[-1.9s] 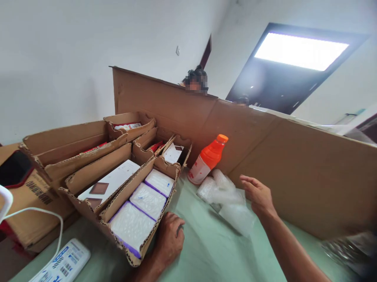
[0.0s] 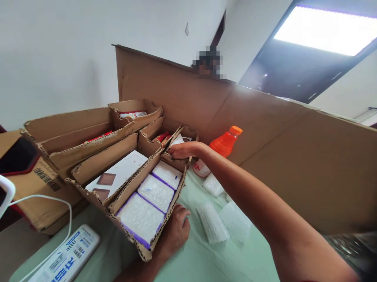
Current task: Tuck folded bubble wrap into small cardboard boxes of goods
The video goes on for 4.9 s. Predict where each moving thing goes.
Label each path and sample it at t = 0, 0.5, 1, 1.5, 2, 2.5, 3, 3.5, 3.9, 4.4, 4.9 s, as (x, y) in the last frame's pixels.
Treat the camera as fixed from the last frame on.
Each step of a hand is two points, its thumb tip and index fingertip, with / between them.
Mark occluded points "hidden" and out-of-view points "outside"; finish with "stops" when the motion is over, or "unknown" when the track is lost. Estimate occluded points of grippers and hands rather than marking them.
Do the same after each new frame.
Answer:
small curled bubble wrap piece: (212, 223) (212, 223) (204, 220) (226, 206) (224, 195) (227, 200) stops
right hand: (168, 154)/(172, 156) (209, 184)/(203, 183) (202, 232)/(200, 213) (228, 215)/(224, 201) (218, 214)/(217, 204) (209, 224)/(204, 218) (189, 245)/(185, 233) outside/(174, 279) outside outside outside

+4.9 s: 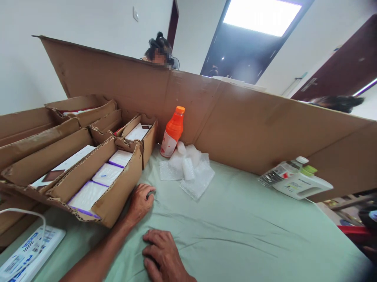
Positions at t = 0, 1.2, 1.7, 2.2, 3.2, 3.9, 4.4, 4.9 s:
cardboard box of purple tissue packs: (101, 182) (101, 182) (101, 182) (102, 180) (118, 226) (199, 233) stops
large folded bubble wrap sheet: (200, 180) (200, 180) (200, 180) (200, 180) (200, 180) (200, 180) (227, 192) (271, 227)
left hand: (150, 194)/(156, 192) (139, 245)/(147, 234) (77, 256)/(81, 235) (91, 224)/(66, 206) (88, 257)/(77, 233) (176, 257)/(158, 225) unknown
right hand: (146, 261)/(141, 256) outside (167, 272)/(159, 268) (139, 164)/(131, 149) (187, 247)/(179, 217) (238, 223)/(227, 215) (238, 207)/(230, 205) outside/(243, 239)

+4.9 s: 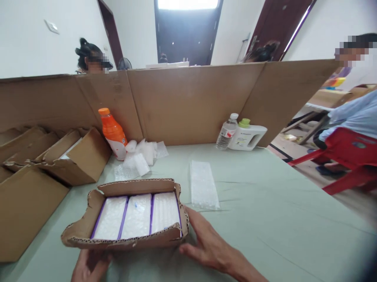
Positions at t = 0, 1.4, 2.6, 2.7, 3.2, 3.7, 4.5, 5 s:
cardboard box of purple tissue packs: (133, 217) (146, 173) (133, 180) stops
large folded bubble wrap sheet: (203, 184) (204, 180) (144, 244) (144, 243) (150, 238) (146, 243) (148, 256) (140, 240)
right hand: (184, 245)/(181, 205) (206, 203)/(201, 201) (166, 237)/(157, 233) (159, 241)/(147, 235) (172, 230)/(164, 222) (170, 226)/(170, 224) (177, 240)/(171, 228) (170, 234)/(164, 225)

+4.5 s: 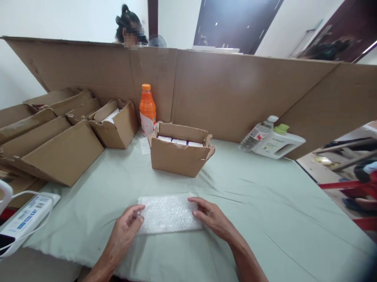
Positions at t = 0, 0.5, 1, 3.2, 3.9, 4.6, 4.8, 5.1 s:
cardboard box of purple tissue packs: (180, 150) (180, 150) (180, 150) (180, 150) (180, 150) (183, 148) (183, 148) (177, 160)
large folded bubble wrap sheet: (168, 214) (167, 200) (186, 147) (182, 141) (183, 140) (183, 142) (183, 142) (178, 156)
left hand: (144, 215)/(144, 207) (142, 197)/(143, 189) (158, 137)/(161, 134) unknown
right hand: (194, 211)/(188, 202) (192, 203)/(186, 196) (212, 147)/(208, 145) (193, 139)/(205, 151) (225, 154)/(221, 152) (198, 162)/(202, 155) (197, 162)/(200, 156) (193, 176)/(197, 168)

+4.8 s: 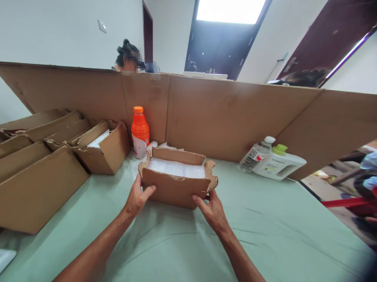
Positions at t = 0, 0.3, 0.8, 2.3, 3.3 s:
cardboard box of purple tissue packs: (176, 180) (172, 196) (145, 217) (131, 228) (135, 224)
large folded bubble wrap sheet: (177, 168) (171, 187) (145, 205) (133, 219) (137, 214)
left hand: (154, 183)/(149, 170) (141, 208)/(138, 191) (107, 246)/(105, 215) (91, 254)/(94, 229) (94, 254)/(96, 232)
right hand: (194, 193)/(197, 183) (191, 214)/(195, 201) (175, 240)/(178, 215) (169, 254)/(175, 223) (171, 268)/(177, 196)

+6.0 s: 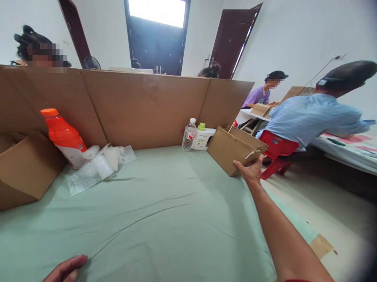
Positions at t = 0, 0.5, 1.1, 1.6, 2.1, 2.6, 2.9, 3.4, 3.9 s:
small curled bubble wrap piece: (103, 166) (103, 166) (103, 166) (103, 166) (104, 162) (143, 154) (143, 155) (143, 155) (138, 155)
small cardboard box with white carton: (28, 170) (28, 170) (28, 170) (28, 170) (28, 170) (28, 170) (29, 160) (25, 176) (7, 269)
right hand: (233, 161)/(260, 154) (223, 184)/(226, 180) (138, 203)/(133, 197) (112, 173)/(106, 169) (106, 170)/(108, 162) (140, 158)/(151, 150) (142, 165)/(147, 158) (144, 166)/(145, 161) (141, 164)/(143, 158)

